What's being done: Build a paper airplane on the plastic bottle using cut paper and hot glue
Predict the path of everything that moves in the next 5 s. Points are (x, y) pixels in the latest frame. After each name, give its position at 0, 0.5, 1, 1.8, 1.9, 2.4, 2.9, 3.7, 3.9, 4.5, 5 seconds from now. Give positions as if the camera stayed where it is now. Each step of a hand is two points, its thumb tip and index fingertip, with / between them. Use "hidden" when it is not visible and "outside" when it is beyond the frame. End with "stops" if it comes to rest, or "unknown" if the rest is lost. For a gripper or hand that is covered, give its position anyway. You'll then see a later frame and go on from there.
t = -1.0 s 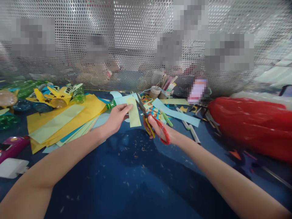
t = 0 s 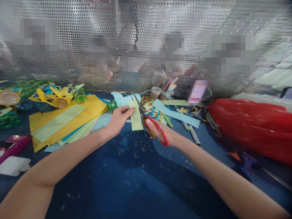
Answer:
small pale green paper strip: (136, 116) (136, 116) (138, 116) (133, 117) (133, 117) (130, 116) (128, 115) (130, 110) (126, 107) stops
left hand: (138, 108)/(136, 114) (137, 108)/(137, 113) (138, 109)/(139, 112) (136, 108)/(135, 112) (136, 108)/(135, 113) (135, 108)/(134, 112) (134, 107)/(132, 112) (142, 113)/(144, 113) (134, 105)/(141, 108) (133, 105)/(131, 110) (132, 105)/(131, 113)
right hand: (144, 120)/(148, 129) (143, 120)/(148, 129) (144, 119)/(149, 129) (145, 119)/(150, 130) (145, 119)/(151, 130) (145, 119)/(151, 130) (145, 119)/(152, 129) (151, 114)/(147, 129) (147, 118)/(148, 129) (144, 121)/(144, 132) (145, 121)/(144, 132)

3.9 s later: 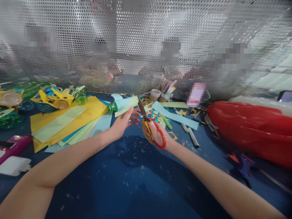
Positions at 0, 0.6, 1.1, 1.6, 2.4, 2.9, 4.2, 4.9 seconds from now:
left hand: (134, 107)/(141, 109) (132, 106)/(131, 111) (132, 107)/(131, 114) (132, 107)/(131, 114) (131, 106)/(129, 114) (129, 104)/(131, 108) (131, 106)/(133, 113) (131, 106)/(133, 111)

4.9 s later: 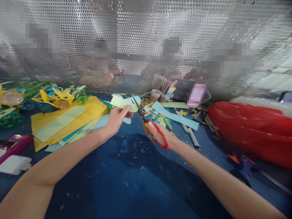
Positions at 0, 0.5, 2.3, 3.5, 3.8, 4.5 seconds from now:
scissors with red and yellow handles: (147, 123) (147, 123) hidden (154, 116) (148, 124) (148, 124)
small pale green paper strip: (124, 105) (123, 103) (130, 109) (138, 121) (137, 115) (137, 115)
left hand: (131, 105)/(133, 111) (130, 105)/(132, 109) (136, 111)/(138, 115) (140, 116)/(139, 116) (136, 111)/(135, 112) (136, 111)/(135, 113)

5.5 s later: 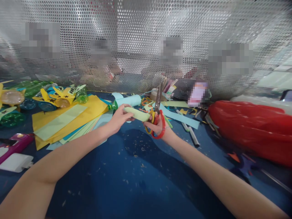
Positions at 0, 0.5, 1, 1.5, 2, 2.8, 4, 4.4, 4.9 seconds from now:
scissors with red and yellow handles: (156, 115) (153, 115) (148, 121) (147, 121) stops
small pale green paper strip: (136, 114) (135, 127) (133, 113) (134, 114) (135, 116) stops
left hand: (135, 113)/(132, 108) (142, 121)/(140, 120) (135, 107)/(132, 108) (135, 107)/(132, 108) (137, 108)/(136, 108) (136, 109)/(137, 109) stops
right hand: (142, 122)/(147, 120) (143, 123)/(148, 123) (144, 120)/(147, 131) (143, 122)/(146, 130) (142, 123)/(148, 131) (142, 125)/(145, 131) (144, 124)/(148, 132) (145, 123)/(148, 133) (144, 122)/(145, 133)

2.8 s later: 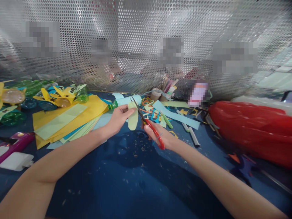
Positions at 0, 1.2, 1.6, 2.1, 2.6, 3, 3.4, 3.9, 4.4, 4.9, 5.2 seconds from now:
small pale green paper strip: (133, 116) (134, 117) (135, 117) (134, 117) (129, 114) (127, 112) (136, 111) (126, 105) (123, 109) stops
left hand: (137, 109)/(137, 108) (138, 109)/(139, 109) (138, 109)/(139, 108) (138, 109)/(137, 110) (135, 107)/(135, 110) (127, 102)/(132, 105) (136, 111)/(138, 108) (134, 104)/(144, 109) (133, 105)/(133, 108) (133, 106)/(132, 112) (134, 106)/(132, 114)

